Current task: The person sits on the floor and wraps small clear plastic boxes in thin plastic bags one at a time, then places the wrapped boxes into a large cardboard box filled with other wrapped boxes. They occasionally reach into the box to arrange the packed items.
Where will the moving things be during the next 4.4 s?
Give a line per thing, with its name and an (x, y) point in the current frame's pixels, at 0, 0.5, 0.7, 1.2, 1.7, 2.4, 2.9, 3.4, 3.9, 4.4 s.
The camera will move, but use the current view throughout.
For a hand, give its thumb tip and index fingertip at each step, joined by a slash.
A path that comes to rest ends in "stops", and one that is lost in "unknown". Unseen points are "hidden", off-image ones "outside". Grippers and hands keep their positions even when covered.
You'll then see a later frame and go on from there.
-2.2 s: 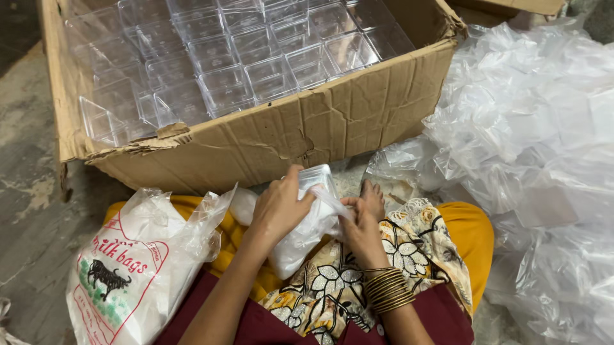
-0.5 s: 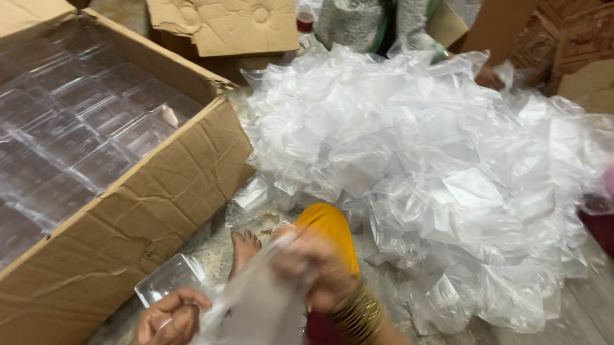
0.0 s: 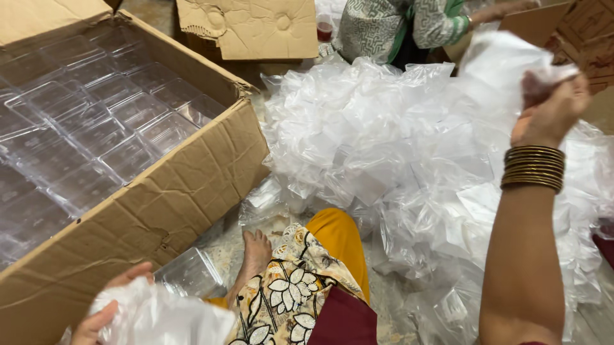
bunch of thin plastic bags: (163, 316) (191, 320) (181, 323) (182, 338) (185, 342) outside outside outside (182, 342) outside
left hand: (112, 306)/(142, 268) (155, 288)/(156, 273) (169, 289)/(160, 291) (157, 295)/(159, 296) (170, 297)/(159, 307) (177, 328)/(195, 333) (171, 330)/(164, 340) (149, 335)/(139, 330) (133, 335)/(150, 314) (130, 330)/(148, 309)
right hand: (561, 79)/(557, 76) (391, 166)/(387, 162) (222, 306)/(232, 238) (200, 290)/(190, 274) (194, 300)/(189, 292) (214, 273)/(212, 291) (226, 271)/(229, 288) (203, 286)/(197, 300) (198, 293)/(190, 291) (224, 258)/(213, 270)

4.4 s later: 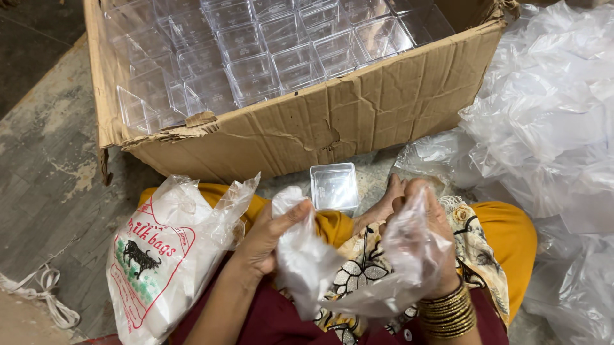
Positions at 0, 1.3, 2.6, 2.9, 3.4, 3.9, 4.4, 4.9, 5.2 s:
bunch of thin plastic bags: (302, 259) (280, 222) (311, 231) (307, 214) (335, 224) (344, 230) (338, 233) (340, 241) (339, 246)
small clear plastic box: (334, 188) (337, 181) (339, 249) (601, 320) hidden hidden hidden hidden hidden
thin clear plastic bag: (403, 264) (331, 195) (331, 240) (498, 252) hidden hidden hidden hidden hidden
left hand: (309, 207)/(317, 197) (328, 170)/(318, 161) (327, 188)/(326, 186) (316, 190)/(323, 189) (316, 183)/(327, 180) (337, 184)/(344, 180) (333, 184)/(340, 180) (345, 192)/(345, 185) (343, 193)/(345, 186)
right hand: (409, 196)/(395, 201) (358, 201)/(356, 194) (368, 214)/(355, 219) (610, 203)/(598, 209) unknown

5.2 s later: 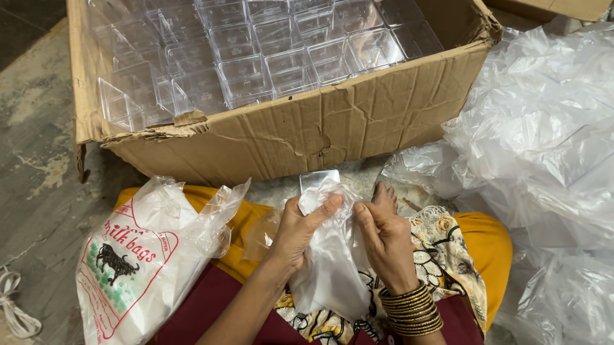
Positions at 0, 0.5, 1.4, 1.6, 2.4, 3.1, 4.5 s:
bunch of thin plastic bags: (328, 254) (333, 257) (330, 260) (332, 261) (327, 268) (317, 270) (295, 250)
thin clear plastic bag: hidden hidden hidden hidden hidden (336, 225) (305, 205)
left hand: (335, 201)/(336, 193) (336, 204)/(337, 200) (339, 207)/(335, 205) (337, 207)/(331, 208) (328, 217)/(333, 207) (318, 212)/(318, 207) (318, 199)/(316, 188)
right hand: (359, 209)/(354, 211) (353, 211)/(350, 206) (351, 212)/(347, 208) (349, 213)/(347, 206) (357, 206)/(352, 215) (357, 213)/(344, 211) (343, 206)/(347, 196)

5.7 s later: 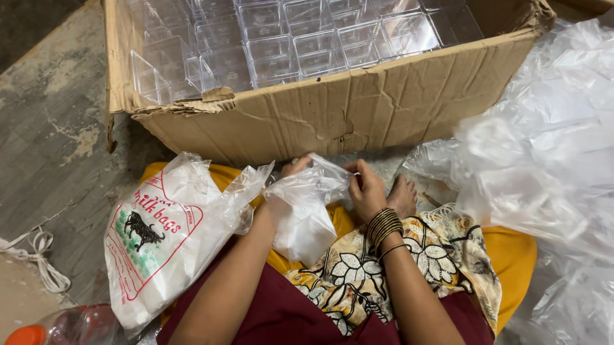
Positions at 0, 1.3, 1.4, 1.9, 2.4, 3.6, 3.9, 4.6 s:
bunch of thin plastic bags: (302, 230) (314, 187) (313, 178) (325, 168) (297, 178) (221, 132) (251, 151) (257, 162)
small clear plastic box: (324, 180) outside outside hidden hidden hidden hidden hidden
thin clear plastic bag: (312, 184) outside outside outside hidden hidden hidden hidden
small clear plastic box: hidden hidden hidden hidden hidden (252, 34) (274, 64) (282, 84)
left hand: (316, 167)/(318, 167) (316, 153)/(315, 154) (310, 139)/(311, 141) (310, 126)/(311, 121) (294, 128)/(301, 124) (195, 46)/(234, 34) (245, 81)/(282, 65) (259, 102)/(290, 78)
right hand: (351, 179)/(347, 163) outside outside outside (367, 23)/outside (262, 53)/(285, 24) (258, 107)/(278, 40) (273, 119)/(304, 29)

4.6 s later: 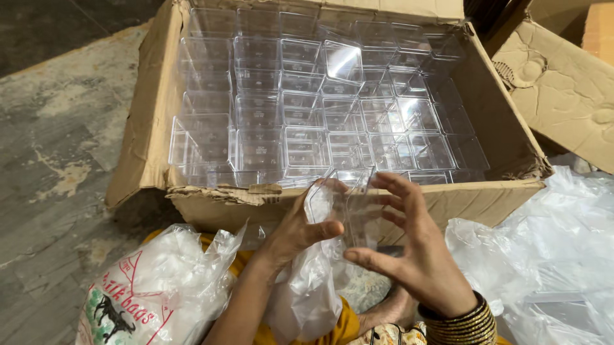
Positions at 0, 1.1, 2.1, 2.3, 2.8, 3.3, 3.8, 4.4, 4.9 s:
bunch of thin plastic bags: (307, 283) (303, 282) (302, 284) (302, 285) (302, 286) (295, 290) (279, 286) (267, 282) (282, 281)
small clear plastic box: (350, 211) (342, 213) (343, 215) (344, 217) (350, 223) (367, 236) (349, 275) (343, 271) (350, 272)
left hand: (336, 237)/(341, 188) (329, 228)/(337, 185) (339, 236)/(339, 190) (340, 244)/(343, 191) (347, 252)/(355, 199) (357, 266)/(349, 235) (339, 256)/(324, 249) (318, 240)/(316, 229) (331, 247)/(324, 240)
right hand: (347, 255)/(385, 170) (335, 253)/(373, 176) (338, 260)/(374, 181) (341, 264)/(375, 183) (348, 262)/(385, 188) (356, 275)/(402, 209) (351, 299)/(359, 252) (348, 300)/(358, 254) (350, 310)/(363, 249)

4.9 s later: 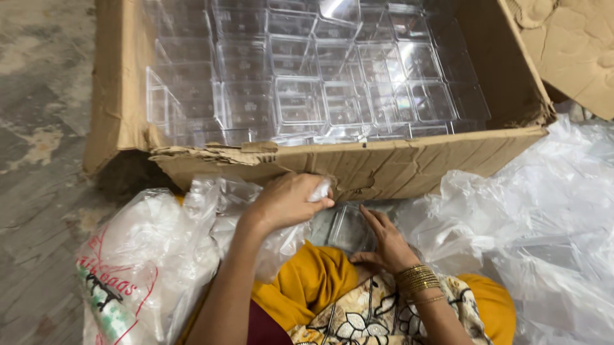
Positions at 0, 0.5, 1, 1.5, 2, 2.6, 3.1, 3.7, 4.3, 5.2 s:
bunch of thin plastic bags: (283, 240) (271, 243) (291, 250) (319, 255) (312, 255) (322, 257) (332, 259) (335, 260) (332, 261) (283, 250)
small clear plastic box: (349, 228) (340, 229) (371, 221) (380, 218) (375, 218) (370, 217) (371, 213) (370, 214) (369, 217) (344, 231)
left hand: (332, 204)/(324, 198) (322, 198)/(321, 191) (364, 240)/(359, 188) (369, 227)/(368, 200) (363, 225)/(362, 203) (363, 222)/(365, 197) (369, 233)/(371, 196) (365, 237)/(369, 196) (369, 241)/(370, 199) (336, 202)/(340, 198)
right hand: (350, 263)/(361, 205) (351, 232)/(345, 199) (370, 255)/(403, 189) (374, 248)/(408, 183) (371, 238)/(404, 182) (364, 248)/(396, 190) (368, 253)/(402, 196) (362, 253)/(401, 198) (365, 262)/(401, 202) (347, 215)/(355, 201)

